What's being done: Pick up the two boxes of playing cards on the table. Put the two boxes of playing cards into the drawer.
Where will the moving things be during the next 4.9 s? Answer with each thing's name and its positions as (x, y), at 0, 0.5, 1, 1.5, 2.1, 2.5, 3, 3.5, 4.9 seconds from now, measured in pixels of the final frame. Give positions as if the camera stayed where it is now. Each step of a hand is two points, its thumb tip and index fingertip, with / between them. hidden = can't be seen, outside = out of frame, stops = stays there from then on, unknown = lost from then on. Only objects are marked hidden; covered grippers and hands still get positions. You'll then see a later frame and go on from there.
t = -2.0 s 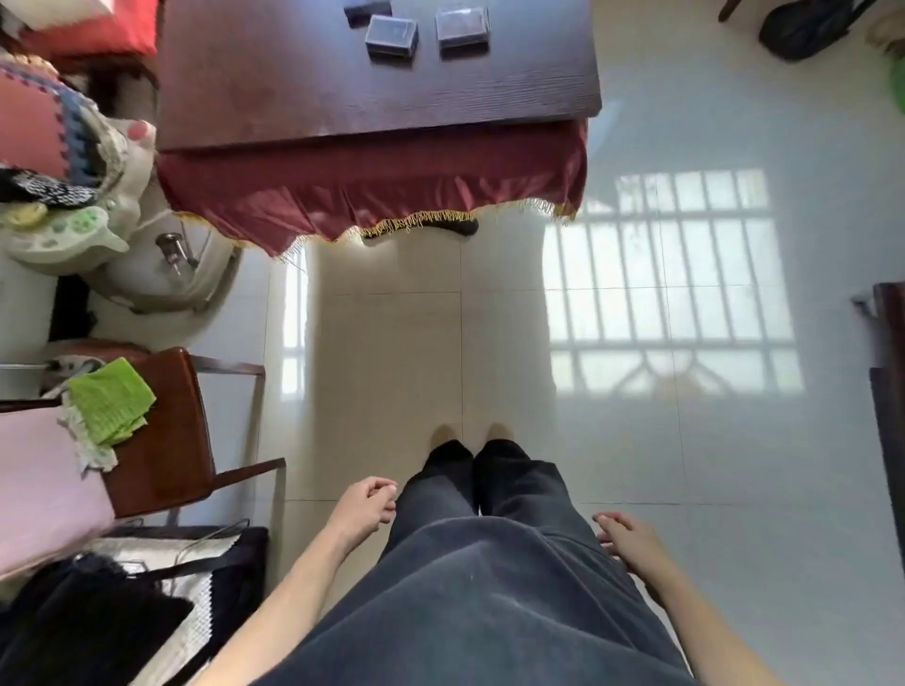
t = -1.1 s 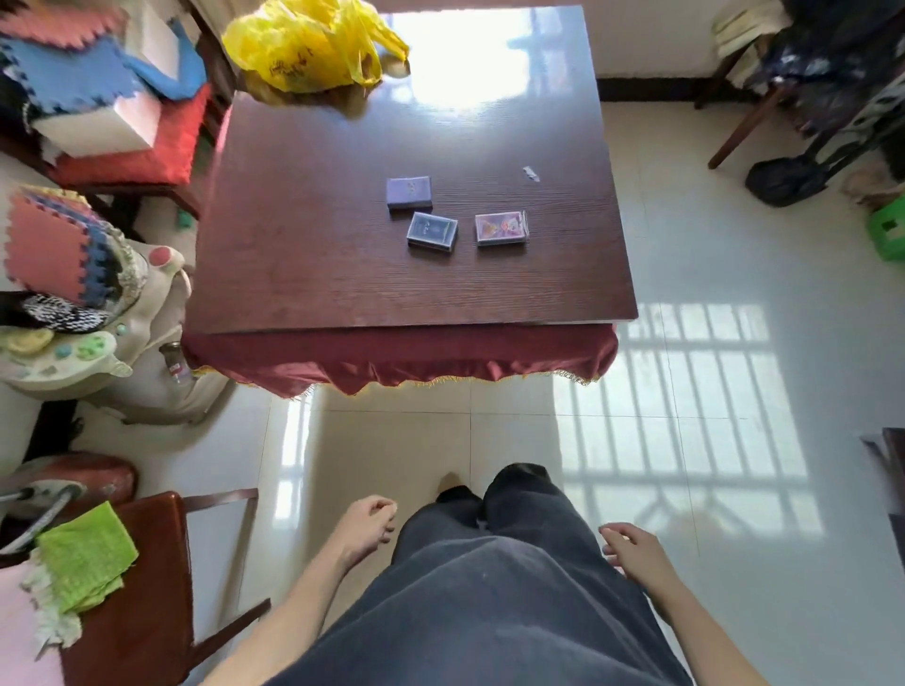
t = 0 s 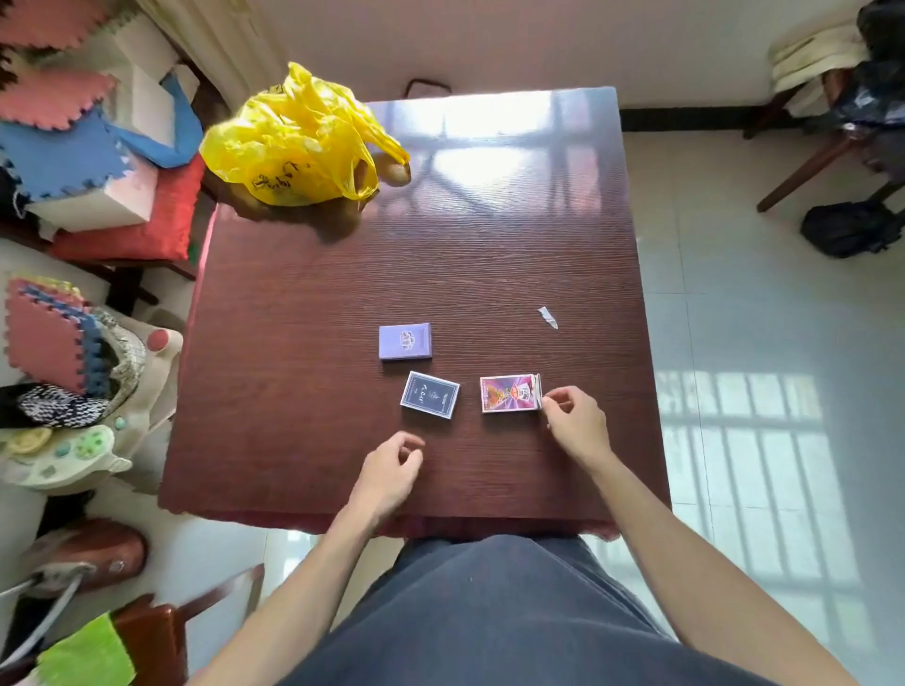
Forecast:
dark blue playing card box: (430, 395) (430, 395) (430, 395) (430, 395) (430, 395) (430, 395) (430, 395) (436, 393) (593, 647)
colorful pink playing card box: (509, 393) (509, 393) (509, 390) (511, 396) (510, 395) (511, 395) (509, 395) (504, 389) outside
left hand: (419, 458)/(426, 456) (483, 415)/(476, 366) (486, 402)/(491, 369) (482, 408)/(492, 379) (483, 411)/(492, 379) (482, 412)/(491, 382) (482, 410)/(491, 380) (456, 412)/(439, 373) (659, 678)/(598, 675)
right hand: (545, 403)/(543, 405) (541, 394)/(539, 392) (536, 390)/(536, 388) (532, 395)/(534, 395) (533, 399)/(536, 398) (535, 399)/(538, 395) (532, 397)/(530, 399) (476, 404)/(519, 367) outside

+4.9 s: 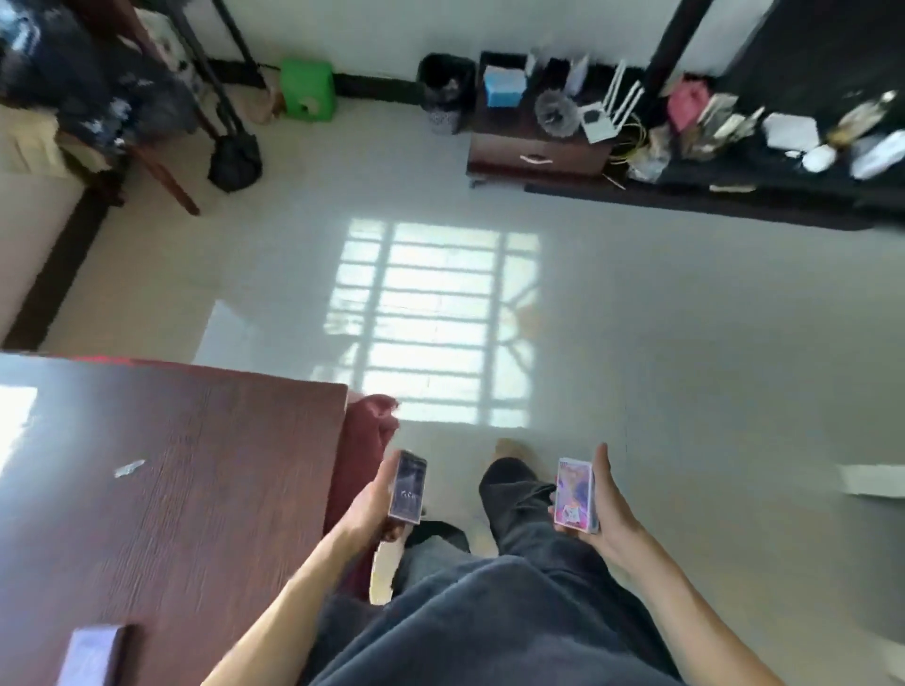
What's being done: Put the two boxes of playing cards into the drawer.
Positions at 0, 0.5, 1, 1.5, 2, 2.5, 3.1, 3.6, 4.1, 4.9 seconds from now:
dark blue playing card box: (409, 487) (555, 380) (531, 271) (555, 149) (563, 71) (535, 38) (551, 32) (520, 97) (497, 119) (494, 124)
colorful pink playing card box: (574, 494) (674, 401) (667, 288) (664, 186) (663, 110) (638, 58) (617, 49) (548, 104) (518, 119) (517, 125)
left hand: (397, 451)/(422, 490) (555, 343)/(566, 398) (531, 233)/(536, 294) (554, 120)/(562, 167) (569, 45)/(570, 85) (531, 8)/(538, 50) (547, 14)/(560, 36) (527, 87)/(519, 103) (507, 114)/(488, 116) (507, 134)/(505, 148)
right hand: (599, 450)/(556, 482) (703, 368)/(658, 395) (690, 256)/(659, 280) (684, 149)/(653, 183) (682, 71)/(654, 108) (652, 18)/(629, 59) (621, 29)/(612, 42) (543, 90)/(550, 101) (513, 115)/(524, 116) (540, 159)/(542, 162)

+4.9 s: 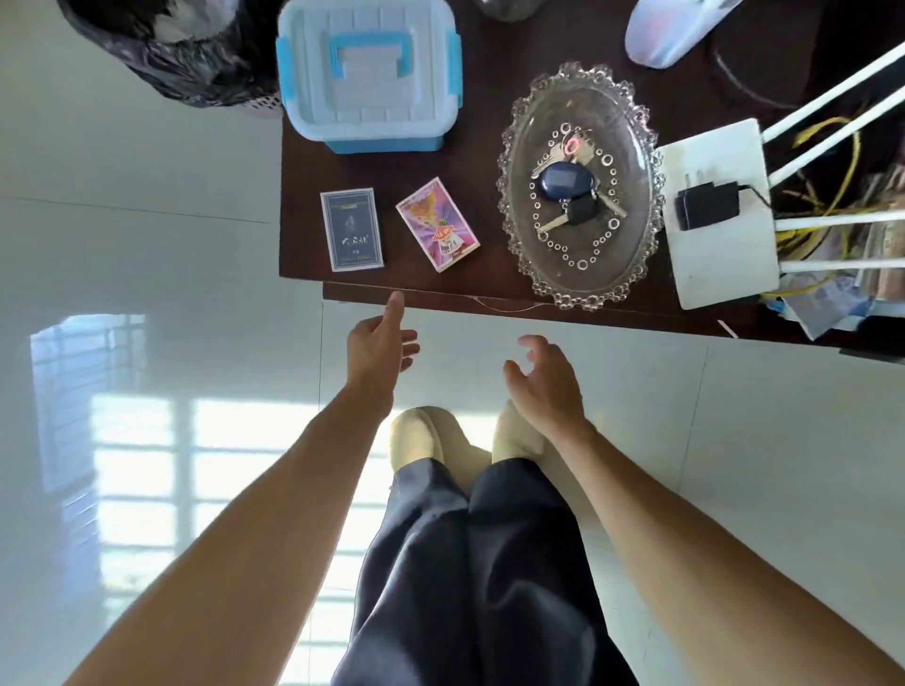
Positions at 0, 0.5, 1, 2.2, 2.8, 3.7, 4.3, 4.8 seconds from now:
dark blue playing card box: (352, 229) (352, 229) (352, 229) (352, 229) (352, 229) (352, 229) (355, 218) (406, 362)
colorful pink playing card box: (437, 223) (437, 223) (437, 223) (437, 223) (437, 223) (437, 223) (427, 207) (503, 344)
dark wooden drawer: (509, 304) (507, 308) (511, 344) (497, 373) (490, 410) (483, 435) stops
left hand: (398, 294)/(400, 316) (404, 289)/(405, 304) (403, 322)/(409, 338) (402, 369)/(395, 371) (398, 412)/(392, 416) (368, 289)/(327, 285) (384, 247)/(338, 185) (438, 388)/(408, 323)
right hand: (511, 363)/(521, 343) (504, 353)/(510, 312) (489, 391)/(503, 350) (610, 386)/(616, 386) (603, 427)/(612, 425) (470, 300)/(476, 287) (427, 256)/(411, 197) (503, 380)/(492, 338)

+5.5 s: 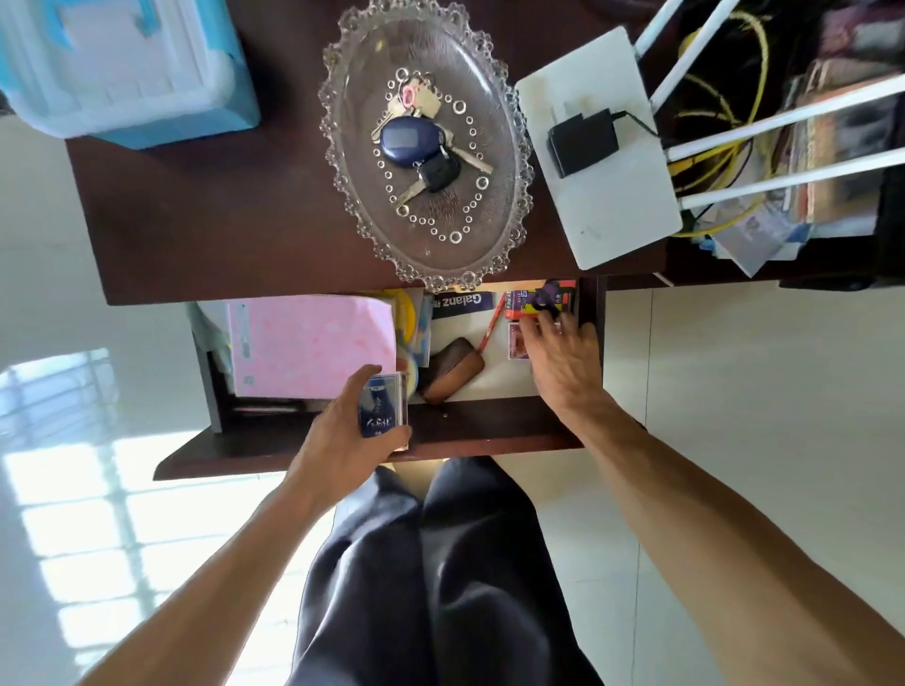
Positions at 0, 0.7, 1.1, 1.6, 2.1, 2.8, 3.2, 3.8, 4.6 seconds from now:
dark blue playing card box: (382, 409) (399, 397) (417, 391) (460, 394) (496, 382) (515, 378) (546, 373) (550, 380) (552, 392)
colorful pink playing card box: (526, 341) (549, 337) stops
left hand: (406, 434)/(383, 369) (418, 432)/(377, 361) (414, 433)/(406, 373) (452, 425)/(432, 366) (421, 428)/(405, 393) (407, 416)/(397, 380) (389, 421)/(392, 433) (378, 424)/(383, 424) (236, 611)/(261, 597)
right hand: (542, 366)/(532, 321) (532, 372)/(519, 338) (478, 383)/(465, 339) (474, 410)/(458, 370) (507, 397)/(480, 349) (469, 411)/(480, 395) (506, 407)/(516, 383) (511, 399)/(533, 346) (543, 548)/(542, 535)

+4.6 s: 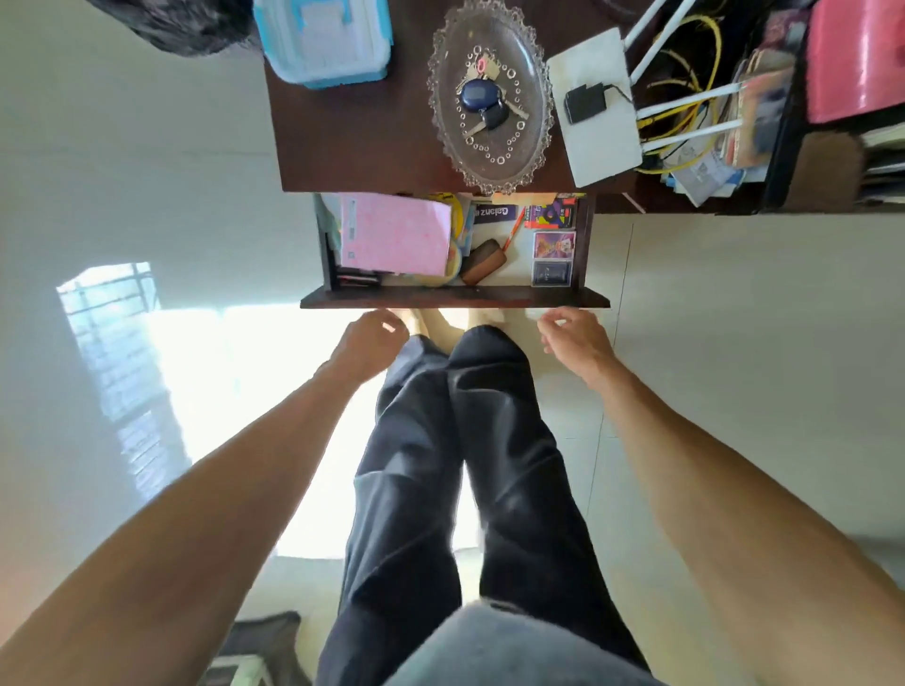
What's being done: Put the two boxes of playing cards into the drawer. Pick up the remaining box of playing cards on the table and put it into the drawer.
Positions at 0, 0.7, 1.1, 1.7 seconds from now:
left hand: (395, 334)/(400, 337) outside outside outside
right hand: (540, 319)/(539, 324) (699, 606)/(682, 588) (683, 471)/(664, 465) outside

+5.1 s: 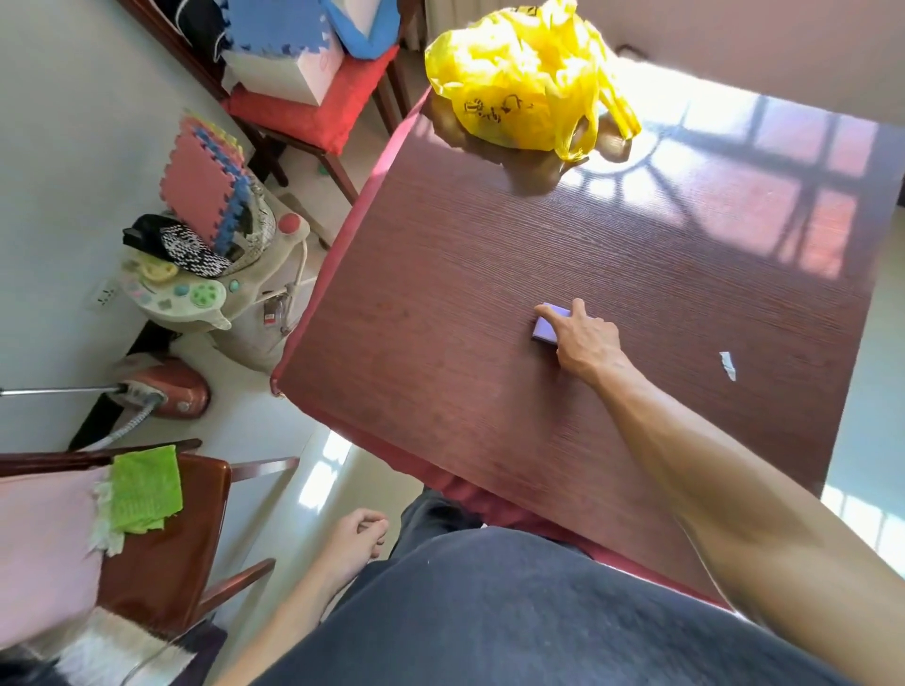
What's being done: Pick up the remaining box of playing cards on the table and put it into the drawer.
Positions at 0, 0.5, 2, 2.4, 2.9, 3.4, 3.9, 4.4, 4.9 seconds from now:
lavender playing card box: (556, 325) (563, 369) outside outside outside outside outside outside outside
left hand: (381, 528)/(384, 527) (374, 529)/(378, 528) (484, 634)/(479, 636) outside outside outside outside outside outside
right hand: (574, 343)/(545, 311) (550, 391)/(559, 342) outside outside outside outside outside outside outside

